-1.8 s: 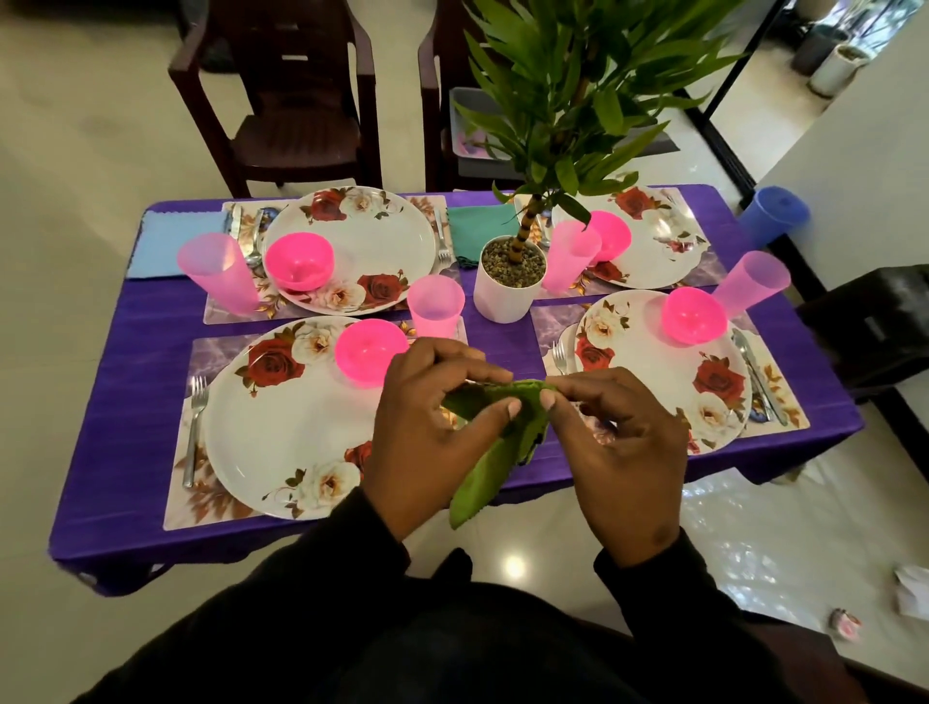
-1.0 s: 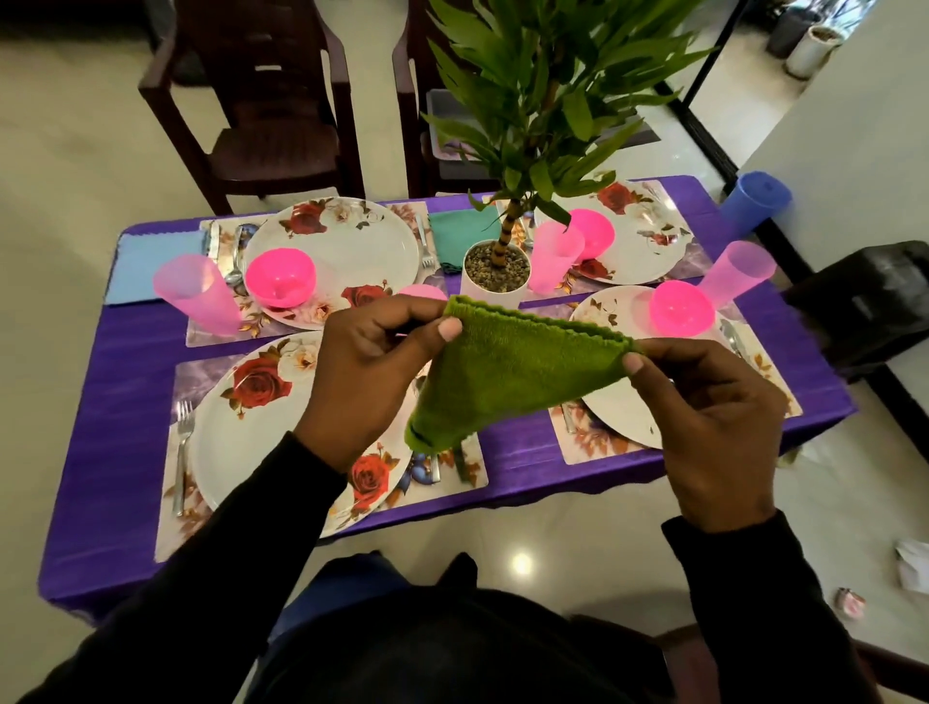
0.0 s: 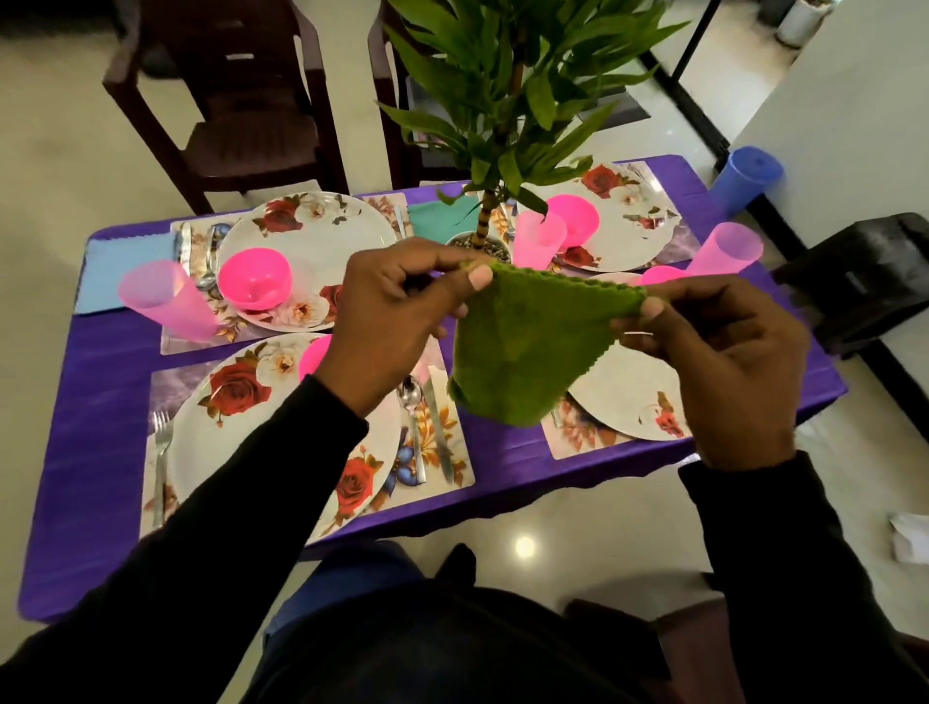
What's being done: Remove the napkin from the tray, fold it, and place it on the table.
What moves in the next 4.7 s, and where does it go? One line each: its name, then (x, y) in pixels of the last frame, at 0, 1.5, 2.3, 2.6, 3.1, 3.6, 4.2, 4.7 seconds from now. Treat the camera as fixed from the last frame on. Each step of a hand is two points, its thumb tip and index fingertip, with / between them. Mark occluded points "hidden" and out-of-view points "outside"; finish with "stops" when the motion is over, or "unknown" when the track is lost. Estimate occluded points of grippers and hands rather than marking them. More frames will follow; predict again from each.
green cloth napkin: (528, 338) (490, 440) (495, 430) (497, 428) (503, 425) (520, 418) (533, 420) (531, 417)
left hand: (474, 271)/(480, 256) (498, 348)/(494, 338) (502, 360)/(505, 357) (508, 358)/(510, 355) (520, 355)/(513, 347) (487, 379)/(480, 367) (490, 391)/(493, 381) (487, 394)/(484, 392)
right hand: (651, 302)/(649, 292) (535, 373)/(527, 368) (514, 357)/(521, 355) (524, 351)/(522, 347) (526, 360)/(523, 343) (561, 369)/(545, 351) (583, 390)/(557, 386) (577, 390)/(558, 378)

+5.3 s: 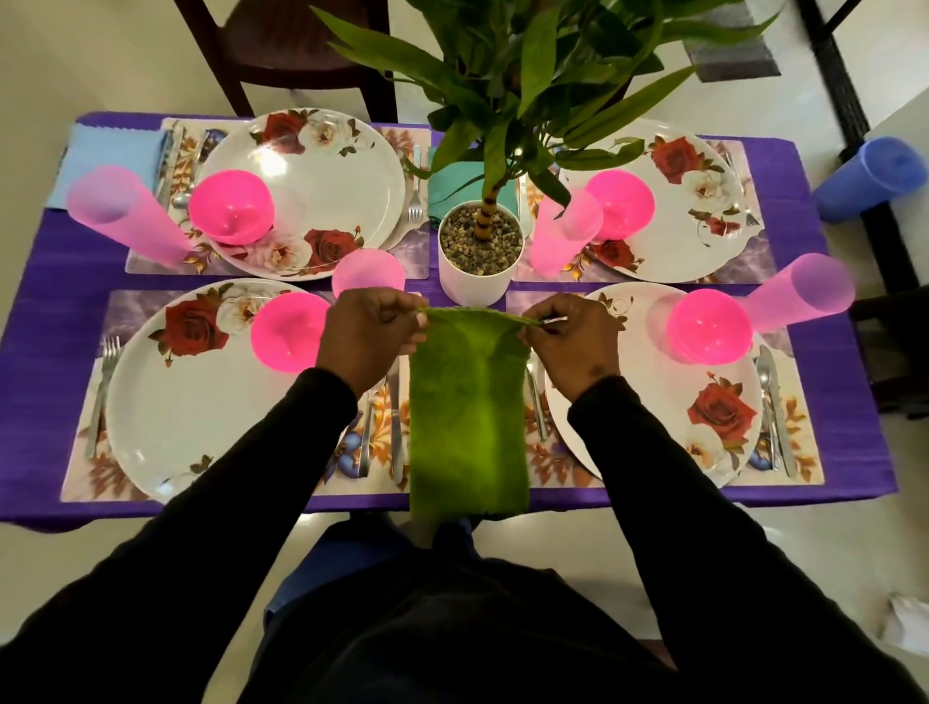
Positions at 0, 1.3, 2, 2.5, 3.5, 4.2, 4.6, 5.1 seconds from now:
green cloth napkin: (467, 412) (467, 424) (467, 426) (465, 414) (470, 402) (460, 390) stops
left hand: (421, 318)/(427, 311) (417, 478)/(421, 477) (426, 367)/(423, 360) (418, 355)/(420, 352) (472, 416)/(473, 413) (526, 406)/(542, 377) (519, 404)/(536, 380) (508, 409)/(526, 388)
right hand: (525, 333)/(525, 324) (522, 472)/(516, 474) (504, 367)/(493, 350) (502, 357)/(491, 352) (509, 430)/(513, 423) (515, 464)/(538, 424) (515, 473)/(534, 428) (510, 477)/(540, 422)

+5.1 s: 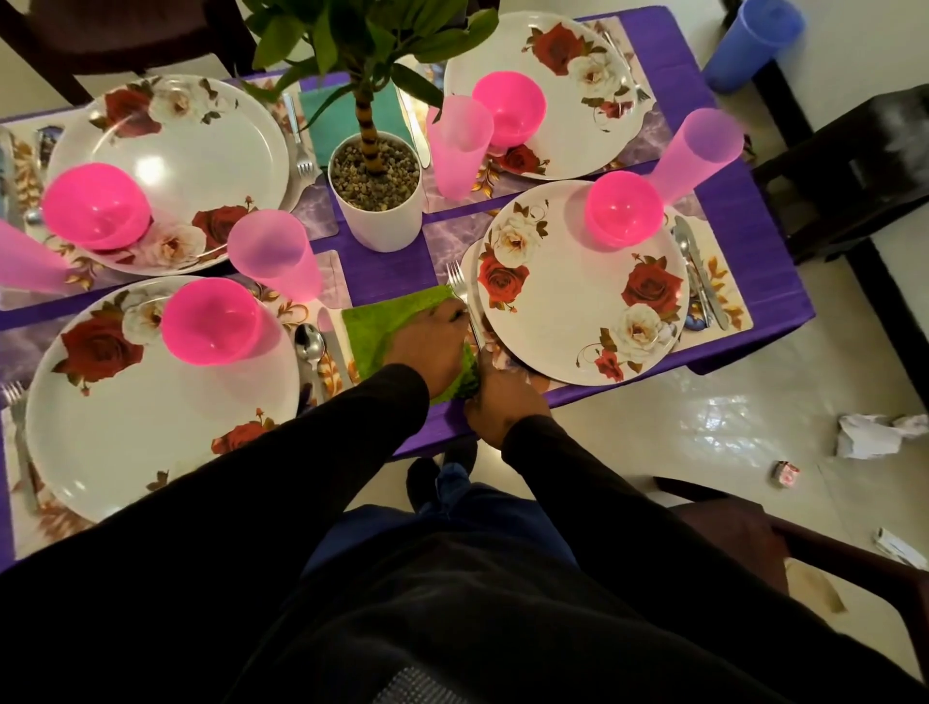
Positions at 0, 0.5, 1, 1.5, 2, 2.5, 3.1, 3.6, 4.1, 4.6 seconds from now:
left hand: (453, 339)/(466, 315) (460, 320)/(468, 307) (588, 271)/(588, 271) (749, 217)/(728, 217) (824, 153)/(799, 157) (863, 48)/(839, 54) outside outside outside outside
right hand: (471, 402)/(487, 343) (473, 340)/(478, 338) (600, 270)/(587, 283) (739, 205)/(723, 214) (806, 142)/(804, 151) (864, 32)/(852, 44) outside outside outside outside

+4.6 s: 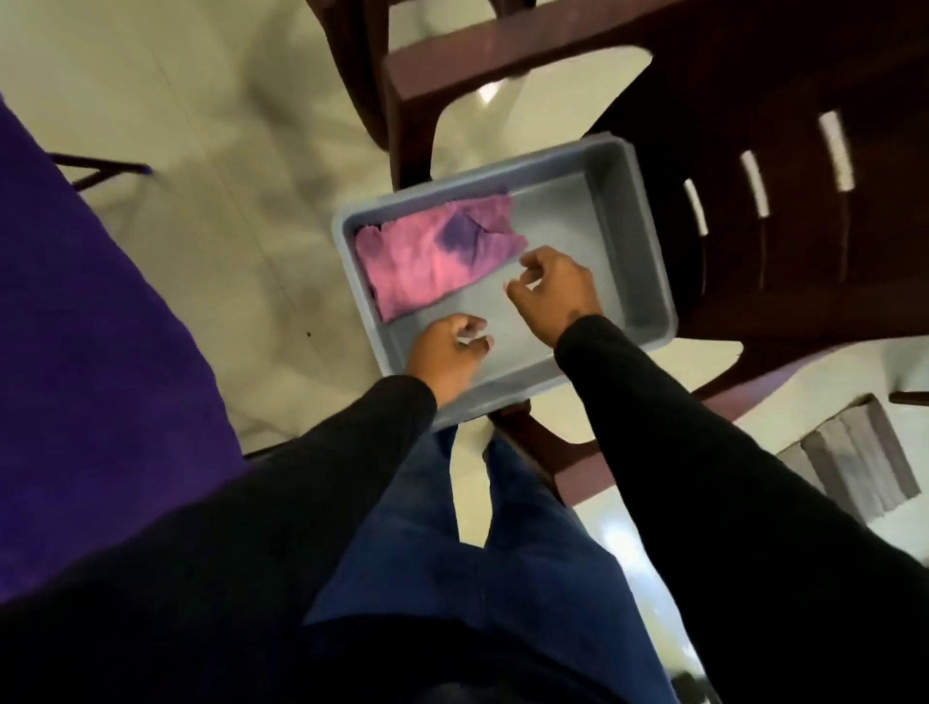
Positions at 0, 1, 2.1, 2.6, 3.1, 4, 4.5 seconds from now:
pink cloth napkin: (437, 254) (470, 247) (455, 528) outside outside outside outside
left hand: (490, 338)/(487, 327) (479, 277)/(486, 288) (455, 563)/(465, 560) outside outside outside outside
right hand: (511, 284)/(522, 264) (516, 270)/(513, 276) (439, 521)/(440, 540) outside outside outside outside

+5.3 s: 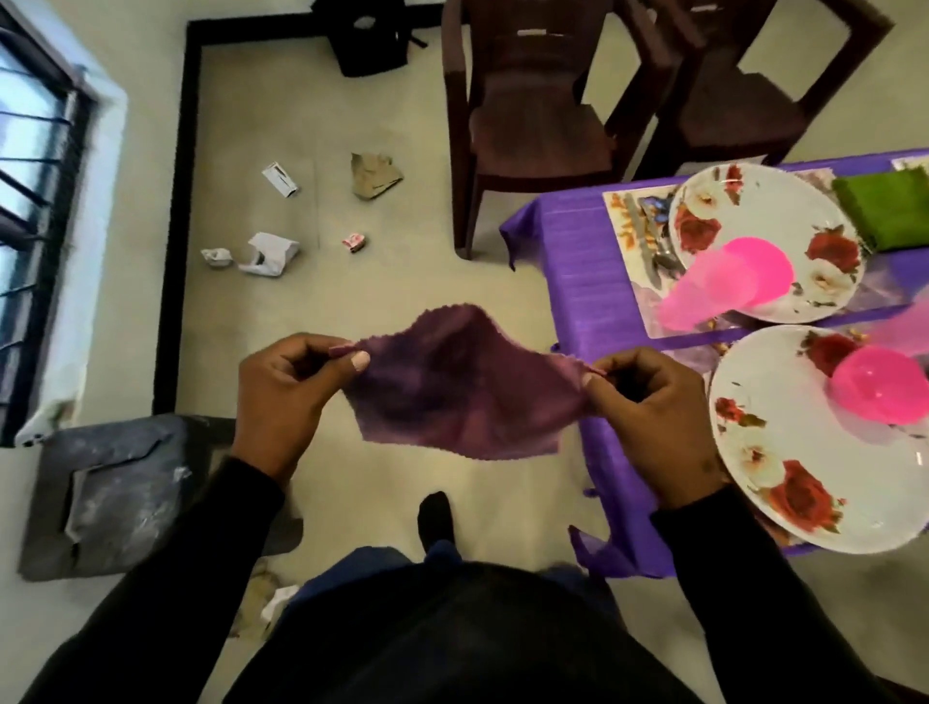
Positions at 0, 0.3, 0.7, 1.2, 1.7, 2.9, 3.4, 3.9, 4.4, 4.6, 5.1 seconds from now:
pink cloth napkin: (462, 385) (387, 291) (407, 165) (426, 24) outside (713, 35) (735, 37) (721, 49) (723, 35) (734, 32) outside
left hand: (361, 356)/(357, 349) (309, 243)/(308, 238) (356, 135)/(355, 126) (419, 12)/(418, 12) outside (742, 38)/(733, 44) (736, 76)/(765, 95) (710, 68)/(736, 97) (735, 67)/(750, 69) (777, 37)/(786, 51) outside
right hand: (581, 377)/(589, 377) (518, 325)/(517, 305) (475, 173)/(471, 173) (453, 25)/(450, 27) outside (726, 42)/(738, 48) (741, 53)/(756, 44) (728, 35)/(742, 28) (725, 20)/(739, 15) (717, 46)/(730, 37) (729, 5)/outside

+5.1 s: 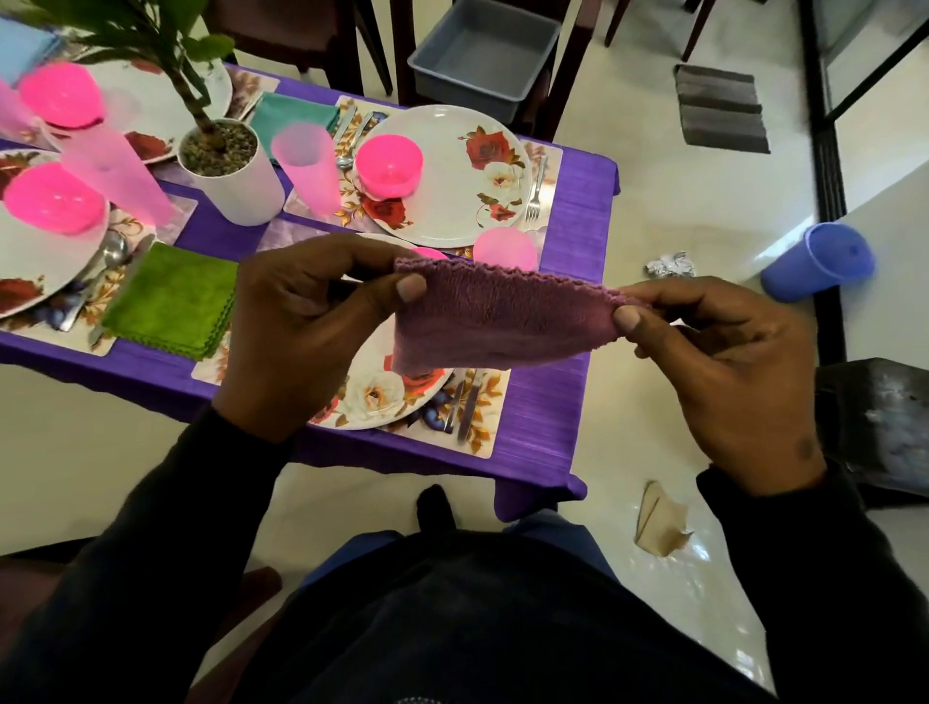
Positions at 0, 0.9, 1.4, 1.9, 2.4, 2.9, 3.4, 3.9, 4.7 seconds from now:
pink cloth napkin: (501, 315) (617, 296) (521, 408) (517, 420) (535, 405) (534, 387) (534, 382) (538, 385) (547, 372)
left hand: (415, 277)/(420, 247) (518, 232)/(526, 215) (451, 476)/(456, 469) (456, 504)/(456, 493) (483, 415)/(481, 409) (495, 335)/(494, 337) (503, 334)/(492, 318) (506, 390)/(504, 373) (468, 399)/(470, 376)
right hand: (624, 306)/(623, 287) (753, 256)/(753, 249) (574, 491)/(570, 494) (558, 512)/(564, 519) (594, 442)/(597, 442) (590, 363)/(589, 366) (578, 348)/(583, 339) (582, 355)/(584, 357) (477, 390)/(472, 363)

